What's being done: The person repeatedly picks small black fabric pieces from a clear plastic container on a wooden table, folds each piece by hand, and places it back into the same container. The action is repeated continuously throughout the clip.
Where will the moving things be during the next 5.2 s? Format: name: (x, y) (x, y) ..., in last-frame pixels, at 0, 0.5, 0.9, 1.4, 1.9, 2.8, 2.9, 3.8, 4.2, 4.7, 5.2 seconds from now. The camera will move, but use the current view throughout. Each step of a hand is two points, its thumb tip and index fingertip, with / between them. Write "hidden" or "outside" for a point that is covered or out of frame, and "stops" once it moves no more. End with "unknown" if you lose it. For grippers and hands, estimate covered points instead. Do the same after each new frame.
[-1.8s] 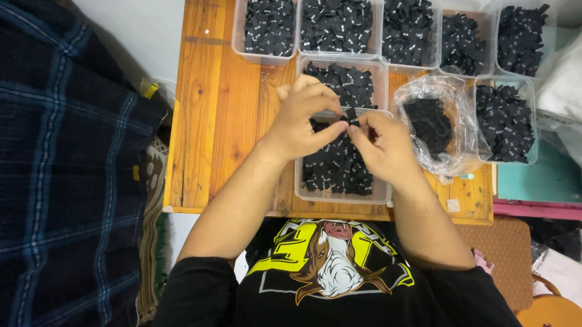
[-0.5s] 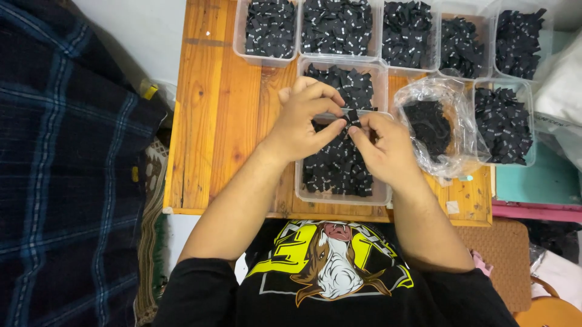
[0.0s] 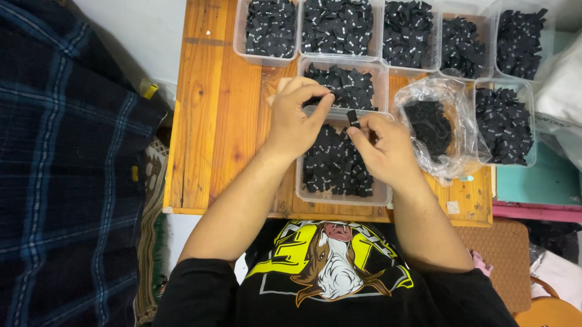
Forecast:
left hand: (332, 98)/(332, 98) (353, 124)/(347, 117) (348, 113)/(351, 116) (347, 106)/(342, 111) (349, 113)/(345, 113) (339, 96)/(329, 105) (343, 101)/(334, 105) (355, 121)/(351, 119) (359, 128)/(352, 118) (337, 100)/(335, 98) (326, 98)/(333, 91)
right hand: (352, 127)/(357, 133) (349, 130)/(354, 136) (348, 132)/(355, 135) (349, 131)/(354, 135) (346, 133)/(352, 135) (342, 136)/(346, 136) (342, 135)/(346, 135) (359, 122)/(358, 112) (360, 127)/(360, 105) (333, 156)/(336, 139) (339, 172)/(336, 158)

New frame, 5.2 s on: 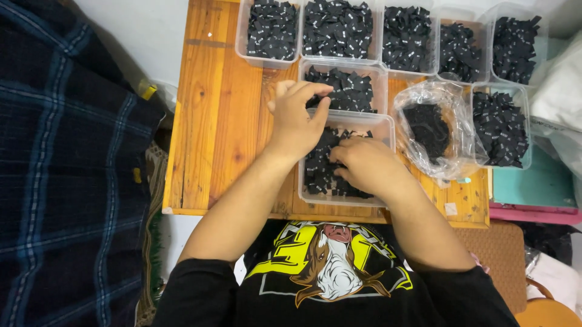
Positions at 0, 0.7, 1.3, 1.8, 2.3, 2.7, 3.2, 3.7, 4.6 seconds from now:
left hand: (327, 100)/(333, 93) (344, 124)/(344, 121) (337, 106)/(336, 108) (346, 125)/(341, 127) (339, 114)/(336, 119) (334, 104)/(335, 101) (349, 126)/(344, 126) (338, 108)/(334, 112) (347, 126)/(342, 129)
right hand: (339, 174)/(335, 160) (350, 134)/(354, 129) (341, 139)/(347, 134) (354, 129)/(355, 126) (351, 131)/(356, 127) (346, 134)/(353, 129) (353, 130)/(357, 126) (349, 133)/(355, 128) (354, 128)/(358, 125)

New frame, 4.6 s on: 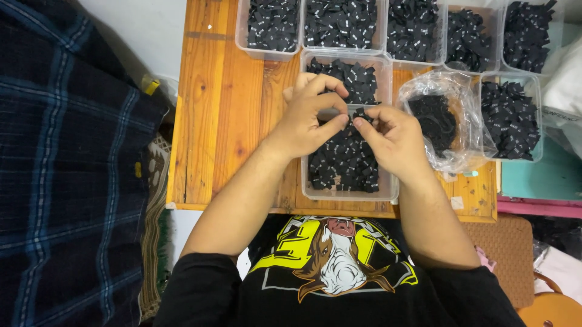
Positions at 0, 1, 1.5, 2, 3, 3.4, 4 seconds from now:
bunch of black fabric labels: (363, 117) (359, 121) (356, 133) (361, 126) (358, 126) (359, 119) (356, 130)
left hand: (350, 118)/(345, 121) (351, 117)/(349, 117) (335, 92)/(336, 92) (341, 104)/(348, 102) (335, 92)/(337, 95) (354, 115)/(357, 110) (344, 102)/(345, 103)
right hand: (358, 120)/(362, 117) (353, 127)/(358, 121) (343, 136)/(349, 129) (350, 130)/(356, 125) (349, 129)/(352, 130) (354, 124)/(356, 132) (344, 129)/(349, 135)

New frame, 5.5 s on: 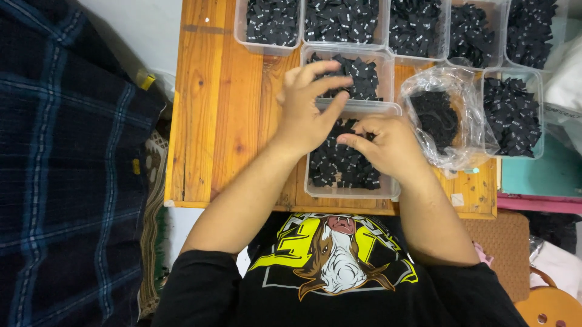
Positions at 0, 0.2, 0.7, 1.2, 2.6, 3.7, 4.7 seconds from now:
bunch of black fabric labels: hidden hidden hidden hidden hidden (364, 120) (360, 132)
left hand: (343, 95)/(348, 89) (353, 120)/(352, 119) (353, 123)/(349, 125) (344, 94)/(343, 94) (330, 90)/(335, 81) (347, 111)/(348, 111) (383, 274)/(355, 268)
right hand: (340, 139)/(352, 135) (342, 139)/(354, 134) (340, 140)/(355, 135) (336, 145)/(349, 140) (343, 166)/(341, 143) (356, 122)/(358, 119) (346, 132)/(349, 127)

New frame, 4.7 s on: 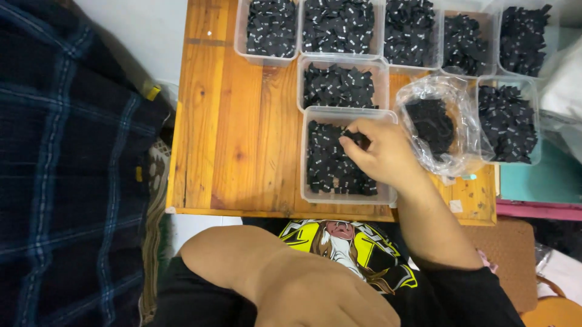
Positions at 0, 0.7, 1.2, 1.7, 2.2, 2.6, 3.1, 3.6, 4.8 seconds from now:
bunch of black fabric labels: (356, 138) (357, 136) (357, 129) (355, 132) (352, 136) (356, 129) (361, 121) (361, 128) (364, 120)
left hand: (376, 278)/(349, 272) (352, 224)/(342, 214) (336, 120)/(336, 114) (328, 105)/(328, 111) (337, 85)/(334, 89) (333, 91)/(341, 87) (340, 107)/(341, 111) (336, 90)/(337, 94) (334, 95)/(335, 102)
right hand: (343, 139)/(346, 134) (347, 137)/(351, 139) (344, 131)/(348, 125) (343, 133)/(348, 129) (338, 136)/(343, 131) (342, 131)/(348, 125) (354, 119)/(354, 122) (346, 125)/(349, 123) (355, 122)/(355, 120)

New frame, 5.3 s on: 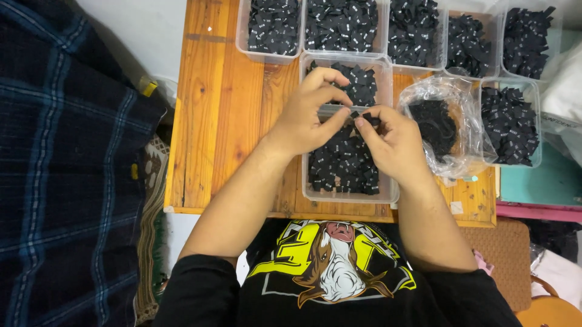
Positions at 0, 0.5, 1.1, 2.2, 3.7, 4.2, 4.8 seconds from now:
left hand: (346, 103)/(350, 102) (346, 101)/(344, 107) (344, 92)/(345, 95) (348, 110)/(347, 114) (344, 101)/(342, 107) (353, 118)/(353, 115) (355, 116)/(354, 115)
right hand: (361, 119)/(360, 120) (354, 126)/(358, 125) (351, 128)/(357, 122) (355, 124)/(356, 117) (360, 121)/(357, 118) stops

